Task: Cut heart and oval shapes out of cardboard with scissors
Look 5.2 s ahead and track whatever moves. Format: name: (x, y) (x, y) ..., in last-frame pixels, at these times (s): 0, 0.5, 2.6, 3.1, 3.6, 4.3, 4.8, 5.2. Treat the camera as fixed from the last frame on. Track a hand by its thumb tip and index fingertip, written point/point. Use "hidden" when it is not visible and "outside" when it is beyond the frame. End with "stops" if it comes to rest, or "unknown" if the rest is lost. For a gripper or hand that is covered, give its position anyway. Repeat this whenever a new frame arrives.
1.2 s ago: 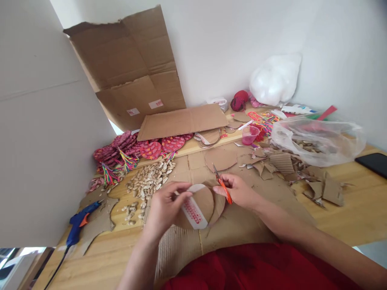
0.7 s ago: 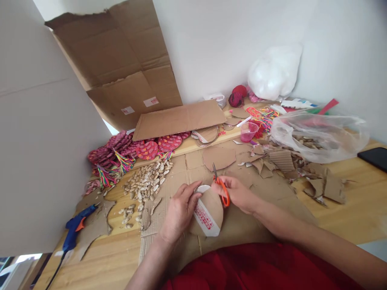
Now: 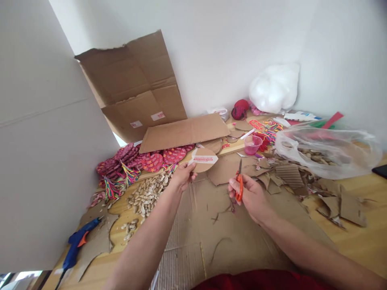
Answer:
orange-handled scissors: (239, 181) (236, 185) (217, 218) (224, 233) (219, 183) (216, 187) (238, 176) (234, 187)
cardboard oval with printed white tape stripe: (203, 160) (206, 145) stops
rough-cut cardboard piece with taped edge: (224, 169) (224, 169) (114, 216) (107, 273) (131, 273) (139, 272) (137, 269) (210, 222)
left hand: (196, 161)/(197, 163) (205, 152)/(199, 150) (115, 223)/(114, 227) (108, 271)/(115, 261) (126, 273)/(129, 260) (130, 268)/(133, 257) (129, 265)/(132, 262) (200, 223)/(207, 220)
right hand: (229, 178)/(233, 181) (224, 185)/(229, 188) (210, 209)/(211, 214) (212, 233)/(216, 230) (206, 184)/(205, 178) (207, 181)/(206, 180) (228, 170)/(227, 168) (220, 180)/(223, 188)

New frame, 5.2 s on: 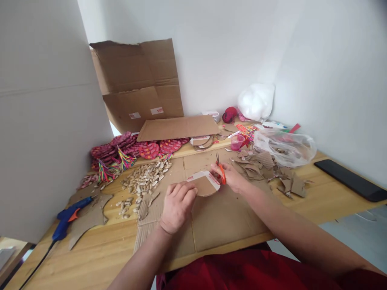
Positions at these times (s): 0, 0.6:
orange-handled scissors: (221, 169) (222, 156)
left hand: (193, 194)/(199, 191) (206, 200)/(210, 195)
right hand: (211, 163)/(213, 172) (218, 158)/(222, 155)

